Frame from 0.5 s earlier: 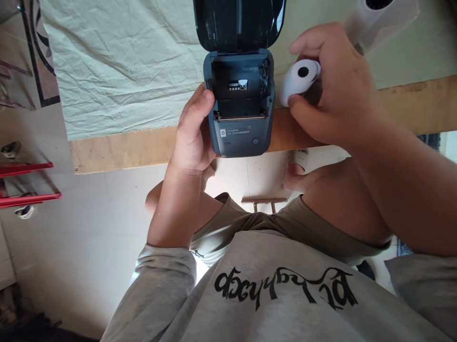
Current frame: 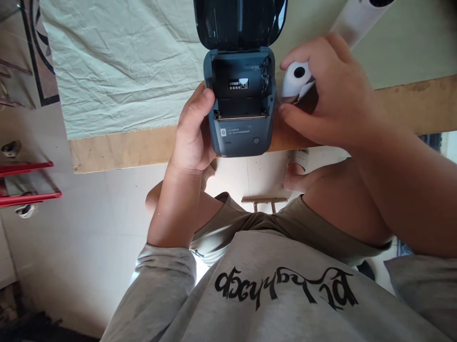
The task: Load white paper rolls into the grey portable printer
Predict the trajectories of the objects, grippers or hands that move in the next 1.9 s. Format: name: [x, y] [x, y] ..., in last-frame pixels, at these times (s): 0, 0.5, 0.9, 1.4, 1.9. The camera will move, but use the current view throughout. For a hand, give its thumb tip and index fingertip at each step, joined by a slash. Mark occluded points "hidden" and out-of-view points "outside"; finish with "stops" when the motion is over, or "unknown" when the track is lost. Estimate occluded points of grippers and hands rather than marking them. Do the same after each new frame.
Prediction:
white paper roll with narrow core: [296, 81] [286, 36] [242, 89] [240, 101] hidden
left hand: [192, 68]/[233, 82] [201, 78]/[226, 88] [198, 76]/[233, 86] [239, 119]/[222, 67] unknown
right hand: [288, 108]/[278, 72] [291, 71]/[281, 12] [250, 87]/[241, 79] [265, 116]/[260, 93] [279, 65]/[268, 41]

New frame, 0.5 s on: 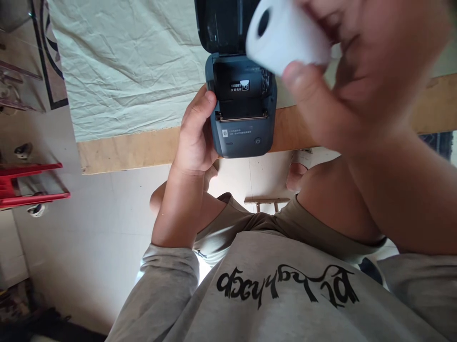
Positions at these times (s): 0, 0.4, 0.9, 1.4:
white paper roll with narrow core: [287, 38] [243, 90] [242, 102] hidden
left hand: [203, 80]/[228, 90] [201, 79]/[235, 87] [241, 121]/[224, 69] unknown
right hand: [293, 73]/[282, 13] [251, 88]/[242, 80] [267, 118]/[262, 94] [280, 67]/[270, 42]

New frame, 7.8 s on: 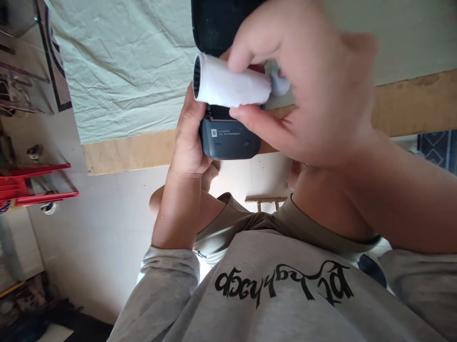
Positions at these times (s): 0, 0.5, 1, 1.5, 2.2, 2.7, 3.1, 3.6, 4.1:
grey portable printer: [230, 112] [226, 109] [234, 107] [232, 105] [226, 106] [229, 106] [228, 104] [225, 104] [228, 108]
white paper roll with wide core: [231, 83] [231, 102] [239, 104] [238, 131] [234, 135] [233, 133] [234, 132] [227, 130] [230, 94]
left hand: [187, 89]/[215, 78] [185, 97]/[219, 91] [226, 126]/[224, 80] [221, 124]/[214, 75] [213, 104]/[218, 86] [184, 91]/[213, 96] [202, 97]/[212, 105] [199, 97]/[205, 108] [199, 98]/[219, 93]
right hand: [242, 103]/[237, 59] [235, 100]/[243, 108] [289, 70]/[288, 9] [270, 97]/[261, 52] [247, 122]/[230, 91] [252, 121]/[237, 96] [255, 124]/[234, 91] [246, 126]/[237, 67] [250, 67]/[244, 63]

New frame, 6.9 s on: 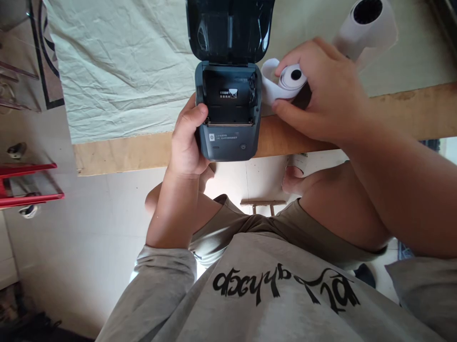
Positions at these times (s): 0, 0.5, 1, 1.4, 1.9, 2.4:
white paper roll with narrow core: [288, 82] [295, 81] [291, 84] [317, 38] [233, 96] [232, 112]
right hand: [280, 103]/[275, 76] [284, 99]/[279, 63] [285, 105]/[274, 68] [292, 80]/[310, 5] [242, 100]/[233, 93] [266, 72]/[265, 49]

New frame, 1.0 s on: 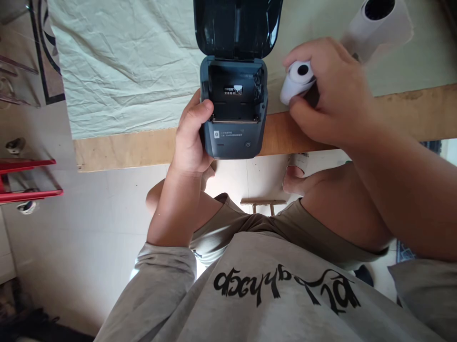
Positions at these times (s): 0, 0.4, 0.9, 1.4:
white paper roll with narrow core: [297, 81] [329, 31] [238, 92] [237, 108]
left hand: [201, 90]/[229, 89] [202, 95]/[225, 92] [197, 91]/[224, 89] [231, 124]/[223, 87]
right hand: [290, 103]/[280, 64] [301, 76]/outside [248, 96]/[238, 89] [276, 66]/[274, 43]

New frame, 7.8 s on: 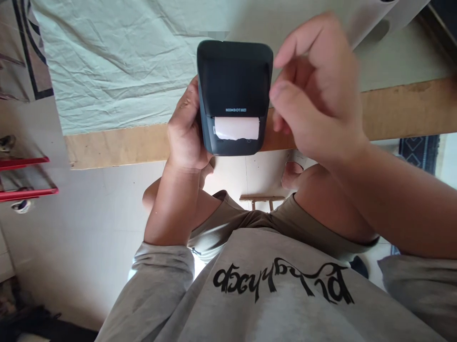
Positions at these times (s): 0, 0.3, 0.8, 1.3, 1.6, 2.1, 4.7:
white paper roll with narrow core: [236, 126] [237, 125] [241, 116] [240, 90] [243, 97] [338, 33] [300, 52]
white paper roll with wide core: [371, 17] [371, 17] [371, 17] [371, 17] [371, 17] hidden [347, 52]
right hand: [275, 85]/[271, 75] [251, 116]/[261, 73] [257, 97]/[271, 46] [247, 86]/[244, 58] [251, 110]/[240, 76] [329, 4]/[314, 2] [333, 78]/[340, 25]

